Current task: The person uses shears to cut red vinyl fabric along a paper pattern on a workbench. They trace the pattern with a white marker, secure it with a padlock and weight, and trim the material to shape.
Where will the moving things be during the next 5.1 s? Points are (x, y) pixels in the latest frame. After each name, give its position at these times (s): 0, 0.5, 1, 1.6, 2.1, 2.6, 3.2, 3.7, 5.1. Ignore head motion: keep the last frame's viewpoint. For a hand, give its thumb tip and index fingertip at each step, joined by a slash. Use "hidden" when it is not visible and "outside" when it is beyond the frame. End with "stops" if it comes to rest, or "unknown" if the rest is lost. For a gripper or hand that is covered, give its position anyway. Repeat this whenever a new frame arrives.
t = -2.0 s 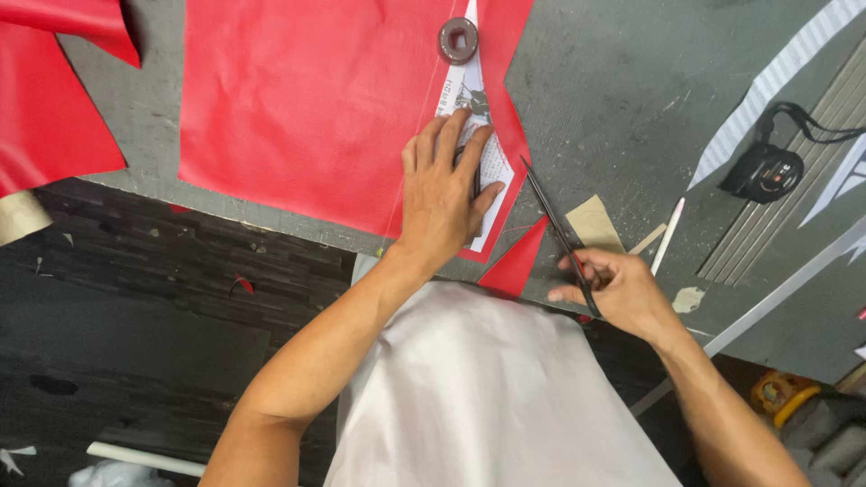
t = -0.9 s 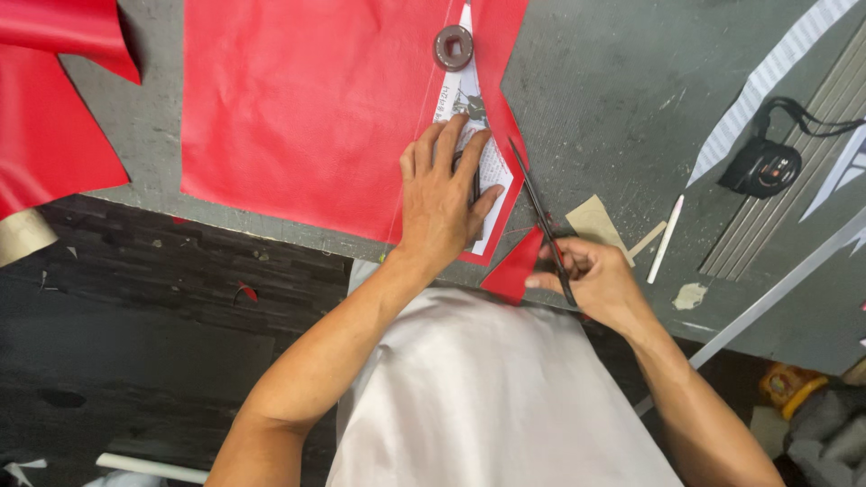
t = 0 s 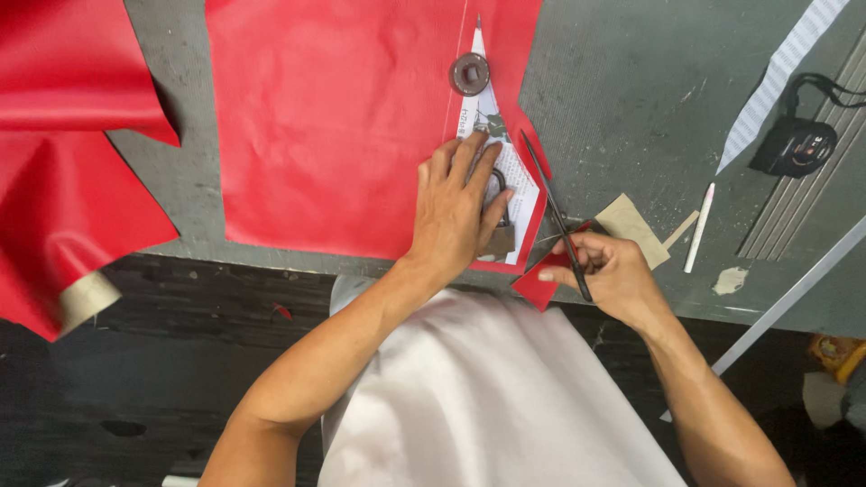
black and red shears: (562, 226) (558, 220) (554, 214) (558, 214) (556, 212) (551, 201) (543, 181) (537, 168) (530, 137)
left hand: (509, 194)/(495, 144) (487, 140)/(470, 75) (494, 129)/(505, 32) (495, 121)/(506, 24) (493, 120)/(506, 23) (493, 117)/(505, 19) (494, 117)/(506, 17) (492, 120)/(504, 16) (493, 128)/(505, 22)
right hand: (543, 276)/(555, 260) (538, 272)/(550, 255) (532, 269)/(545, 251) (539, 269)/(550, 246) (536, 266)/(549, 248) (529, 256)/(542, 240) (518, 236)/(532, 225) (509, 224)/(524, 216) (496, 194)/(510, 184)

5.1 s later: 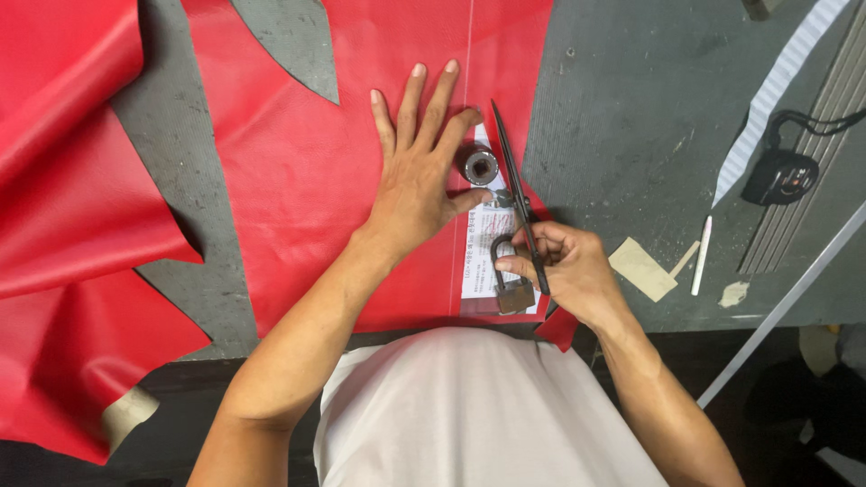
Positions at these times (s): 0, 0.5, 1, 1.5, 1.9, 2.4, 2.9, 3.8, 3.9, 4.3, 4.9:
black and red shears: (522, 206) (518, 182) (514, 167) (506, 146) (504, 148) (504, 149) (509, 157) (486, 368) (476, 380) (446, 350) (441, 342)
left hand: (487, 204)/(480, 118) (486, 199)/(479, 113) (486, 200)/(479, 114) (485, 194)/(478, 107) (480, 199)/(474, 116) (473, 197)/(471, 121) (473, 199)/(471, 125) (478, 167)/(473, 107) (459, 175)/(454, 120) (406, 294)/(426, 197) (393, 297)/(420, 188)
right hand: (499, 264)/(512, 250) (496, 245)/(510, 228) (492, 226)/(505, 212) (487, 206)/(496, 193) (483, 202)/(496, 193) (481, 205)/(493, 193) (489, 210)/(497, 199) (475, 418)/(480, 399) (467, 428)/(471, 406) (418, 405)/(428, 383) (408, 389)/(423, 374)

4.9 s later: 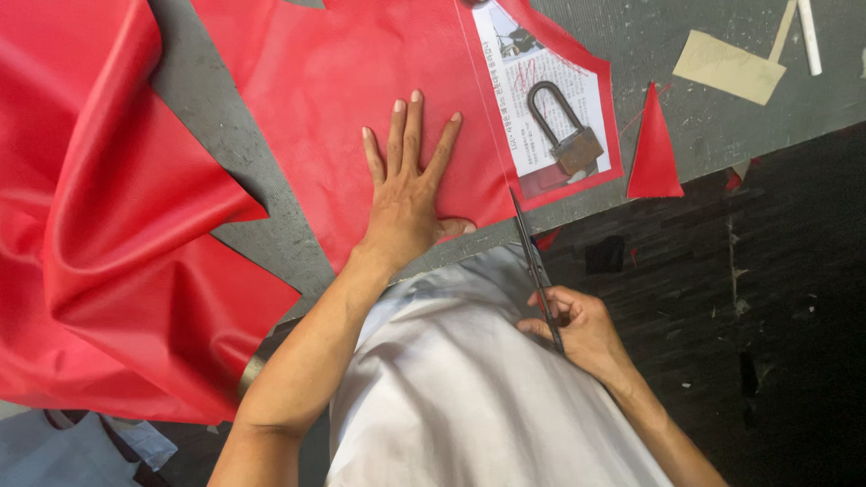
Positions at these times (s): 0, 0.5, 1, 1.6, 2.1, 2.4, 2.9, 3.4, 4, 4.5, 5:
black and red shears: (537, 273) (530, 246) (526, 217) (519, 165) (518, 135) (517, 124) (517, 127) (510, 111) (501, 59) (493, 18) outside
round metal weight: (500, 37) (500, 37) (500, 37) (500, 37) (500, 37) (500, 37) outside outside stops
left hand: (471, 238)/(455, 115) (470, 238)/(448, 110) (467, 239)/(443, 109) (471, 238)/(440, 109) (472, 239)/(441, 113) (468, 184)/(435, 92) (487, 7)/outside (456, 103)/outside (458, 115)/outside (458, 114)/outside (455, 112)/outside
right hand: (519, 327)/(530, 310) (507, 300)/(519, 283) (501, 275)/(516, 258) (493, 234)/(498, 222) (486, 208)/(496, 204) (484, 203)/(496, 197) (483, 202)/(496, 194) (485, 197)/(495, 188) (474, 158)/(486, 156) (469, 130)/(483, 127) (453, 94)/(472, 98)

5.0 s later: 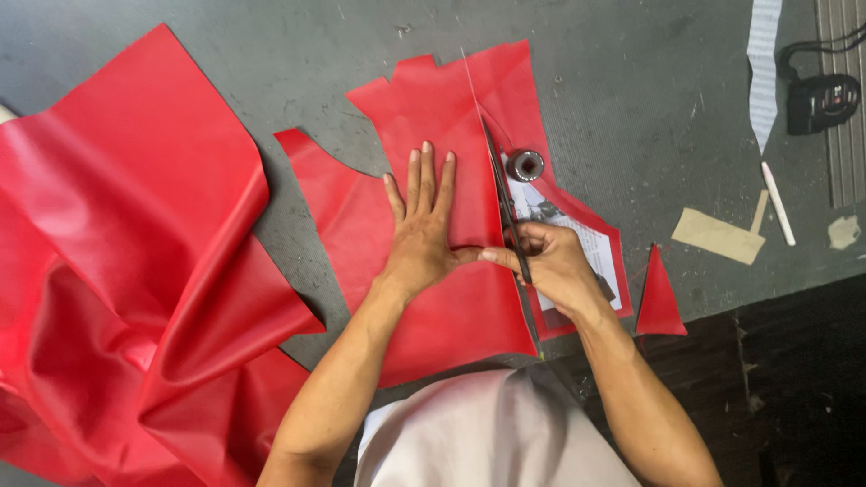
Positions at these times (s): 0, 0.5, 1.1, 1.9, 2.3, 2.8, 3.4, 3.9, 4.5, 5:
black and red shears: (506, 207) (500, 191) (627, 278) (685, 182) (764, 159) stops
round metal weight: (526, 165) (526, 165) (517, 157) (679, 110) stops
dark long-shackle padlock: (598, 281) (598, 281) (598, 281) (598, 281) (612, 292) (608, 280) (728, 291) (775, 276) stops
pointed newsprint paper pattern: (559, 227) (559, 227) (559, 227) (559, 227) (559, 227) (586, 261) (578, 187) (571, 212) (562, 237) (562, 237)
pointed red vinyl piece: hidden hidden hidden (585, 250) (585, 250) (606, 245) (607, 174) (612, 204) (634, 217) (634, 217)
white marker pen: (778, 204) (778, 204) (778, 204) (778, 204) (778, 204) (778, 204) (778, 204) (822, 168) (777, 198) (684, 269)
left hand: (486, 263)/(446, 156) (484, 263)/(445, 157) (512, 201)/(509, 123) (549, 217)/(563, 178) (552, 244)/(558, 190) (556, 239)/(565, 209) (537, 234)/(528, 243) (565, 275)/(584, 279) (669, 278)/(636, 237) (652, 301)/(612, 248)
right hand: (485, 256)/(501, 255) (479, 235)/(489, 231) (599, 329)/(607, 310) (680, 237)/(695, 191) (624, 321)/(625, 274) (615, 325)/(602, 304) (720, 339)/(700, 308) (843, 194)/(846, 165) (770, 221)/(755, 199) (672, 279)/(657, 265)

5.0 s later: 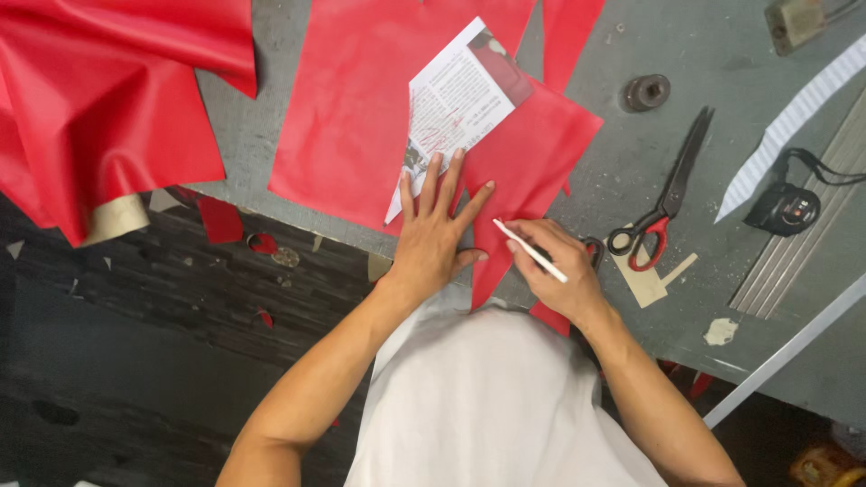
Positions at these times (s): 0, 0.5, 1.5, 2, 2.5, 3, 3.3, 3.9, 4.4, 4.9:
pointed newsprint paper pattern: (455, 104) (455, 104) (455, 104) (455, 104) (455, 104) (479, 102) (501, 125) outside outside outside
white marker pen: (530, 252) (517, 272) (525, 208) (525, 221) (558, 234) (582, 312) (569, 251) outside outside outside
left hand: (485, 263)/(491, 186) (482, 260)/(488, 175) (473, 259)/(482, 155) (469, 260)/(480, 154) (483, 221)/(476, 140) (445, 150)/(450, 126) (496, 172)/(503, 155) (665, 250)/(682, 225) (665, 233)/(668, 210) outside
right hand: (514, 246)/(513, 225) (502, 260)/(497, 247) (513, 199)/(514, 183) (506, 210)/(505, 200) (542, 232)/(545, 221) (581, 296)/(572, 274) (561, 247)/(588, 215) outside outside outside

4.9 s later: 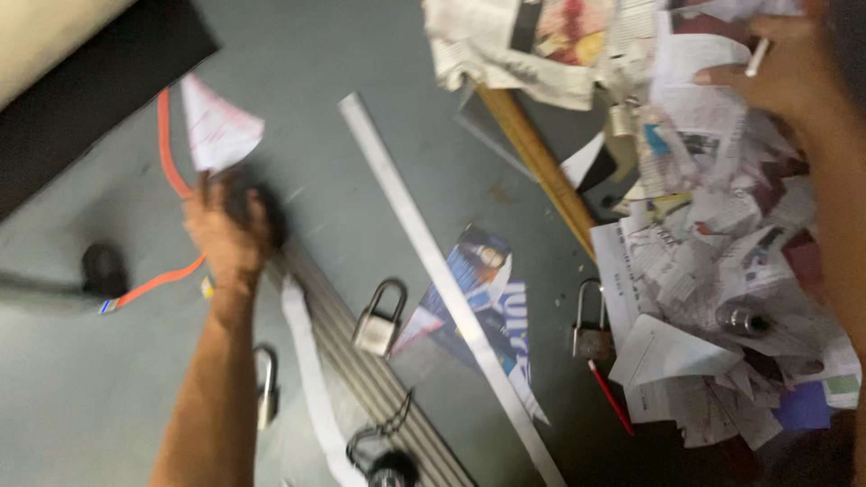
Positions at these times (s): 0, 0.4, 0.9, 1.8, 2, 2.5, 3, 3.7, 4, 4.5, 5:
pointed newsprint paper pattern: (701, 78) (716, 100) (716, 100) hidden hidden hidden hidden hidden hidden hidden hidden
white marker pen: (758, 57) (863, 63) (577, 328) outside outside outside outside outside outside outside outside
long metal ruler: (453, 298) (453, 298) (453, 298) (481, 297) (440, 319) (411, 341) (392, 333) (375, 356) (375, 354) outside outside
curved white paper strip: (314, 386) (314, 386) (314, 386) (314, 386) (314, 386) (314, 386) (200, 386) (308, 325) (258, 427) hidden hidden
triangular paper pattern with red marks: (216, 129) (245, 152) (358, 237) (356, 290) (356, 290) (356, 290) (356, 290) (356, 290) (356, 290) (356, 290) hidden
left hand: (252, 197)/(229, 171) (272, 186)/(243, 164) (333, 294)/(331, 289) (234, 486)/(219, 466) outside outside (228, 442)/(214, 423) (371, 395)/(366, 352) outside outside outside
right hand: (715, 83)/(742, 55) (710, 108)/(728, 86) (556, 313)/(551, 304) outside/(576, 480) outside (462, 483)/(477, 475) outside outside outside outside outside

